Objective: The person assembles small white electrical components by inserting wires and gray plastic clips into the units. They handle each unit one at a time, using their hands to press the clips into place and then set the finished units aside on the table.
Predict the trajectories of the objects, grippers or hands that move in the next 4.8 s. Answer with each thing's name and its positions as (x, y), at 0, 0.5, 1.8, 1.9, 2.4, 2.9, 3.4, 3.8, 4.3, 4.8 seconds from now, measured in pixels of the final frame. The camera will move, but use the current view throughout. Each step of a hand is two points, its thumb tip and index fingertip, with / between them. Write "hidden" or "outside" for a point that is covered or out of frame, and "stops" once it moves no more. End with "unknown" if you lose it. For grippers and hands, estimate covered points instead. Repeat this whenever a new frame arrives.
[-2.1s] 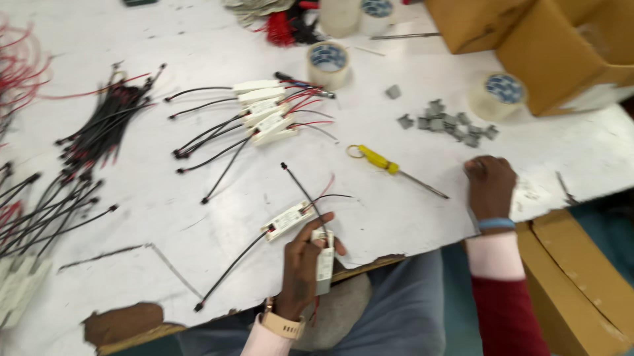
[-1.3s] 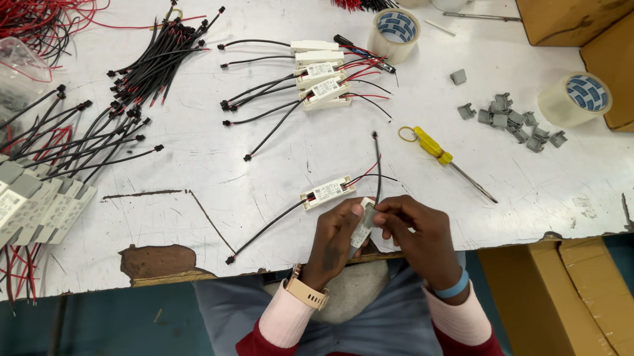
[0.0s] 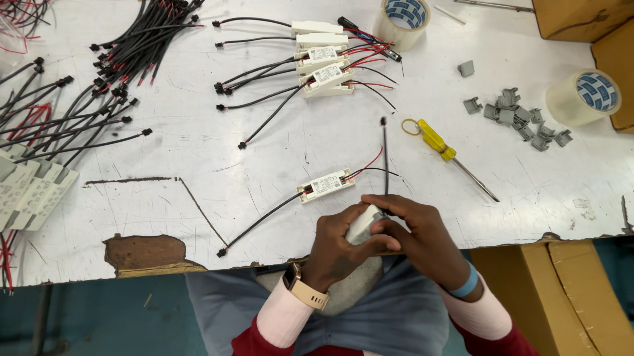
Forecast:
white wired electrical unit: (363, 226) (364, 229) (342, 220) (338, 222) (36, 215) (48, 205) stops
white wired electrical unit: (326, 185) (326, 185) (326, 185) (326, 185) (326, 185) (326, 185) (310, 203) (333, 195) (335, 199) (340, 203)
gray plastic clip: (378, 217) hidden (345, 199) (336, 201) (203, 193) (67, 185) stops
gray plastic clip: (473, 106) (473, 106) (473, 106) (473, 106) (473, 106) (473, 106) (473, 106) (433, 142) (367, 201) (346, 202)
left hand: (394, 246)/(378, 220) (383, 227)/(374, 215) (344, 197)/(356, 202) (329, 205)/(347, 192) (71, 218)/(41, 194) (250, 201)/(240, 184) (330, 220)/(318, 200) (354, 208)/(338, 171) (338, 203)/(340, 184) (338, 209)/(349, 187)
right hand: (379, 223)/(365, 195) (382, 221)/(367, 202) (374, 230)/(367, 212) (366, 223)/(361, 210) (358, 214)/(355, 210) (351, 210)/(348, 206) (476, 139)/(480, 129) (443, 103)/(446, 104) (363, 209)/(371, 191) (351, 209)/(359, 193)

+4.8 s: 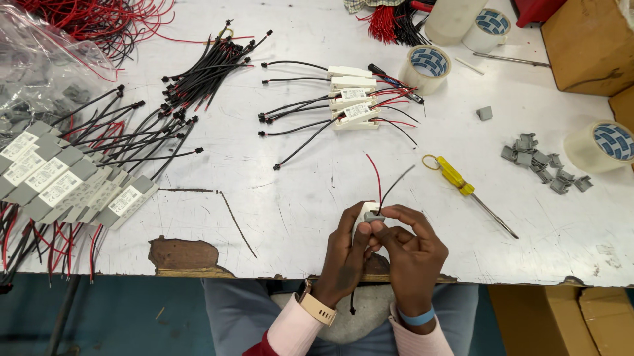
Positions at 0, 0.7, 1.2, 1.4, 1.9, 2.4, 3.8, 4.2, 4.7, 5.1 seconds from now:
white wired electrical unit: (365, 223) (359, 224) (364, 229) (368, 233) (376, 244) (377, 249) (390, 254) (389, 252) (382, 258) (365, 236)
gray plastic clip: (373, 217) (374, 219) (375, 222) (380, 226) (389, 236) (389, 239) (399, 245) (399, 245) (388, 233) (378, 223)
left hand: (366, 223)/(375, 206) (373, 226)/(373, 205) (376, 230)/(377, 211) (380, 235)/(377, 221) (391, 248)/(387, 232) (388, 251)/(383, 229) (403, 276)/(381, 240) (406, 276)/(385, 241) (399, 264)/(392, 235) (374, 231)/(377, 222)
right hand: (377, 224)/(385, 210) (379, 228)/(380, 212) (386, 224)/(392, 203) (384, 227)/(372, 210) (394, 243)/(385, 223) (388, 240)/(385, 224) (395, 252)/(390, 236) (393, 247)/(390, 232) (395, 249)/(392, 236) (409, 223)/(389, 216)

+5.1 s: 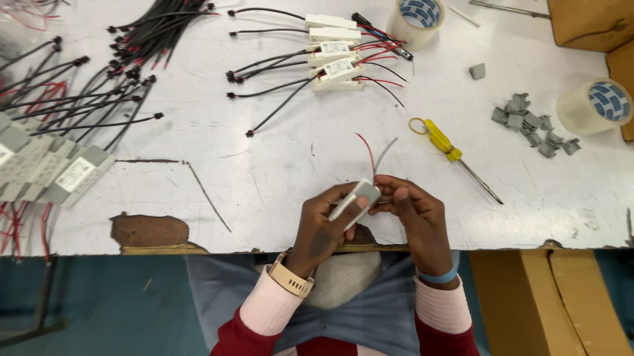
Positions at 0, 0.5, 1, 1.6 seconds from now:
white wired electrical unit: (354, 204) (353, 206) (350, 208) (84, 174)
gray plastic clip: (368, 192) (364, 192) (252, 178) (100, 158)
left hand: (363, 200)/(367, 191) (355, 198)/(358, 179) (376, 215)/(372, 204) (114, 179)/(74, 149)
right hand: (401, 192)/(379, 184) (368, 196)/(363, 183) (369, 204)/(362, 191) (354, 193)/(351, 186)

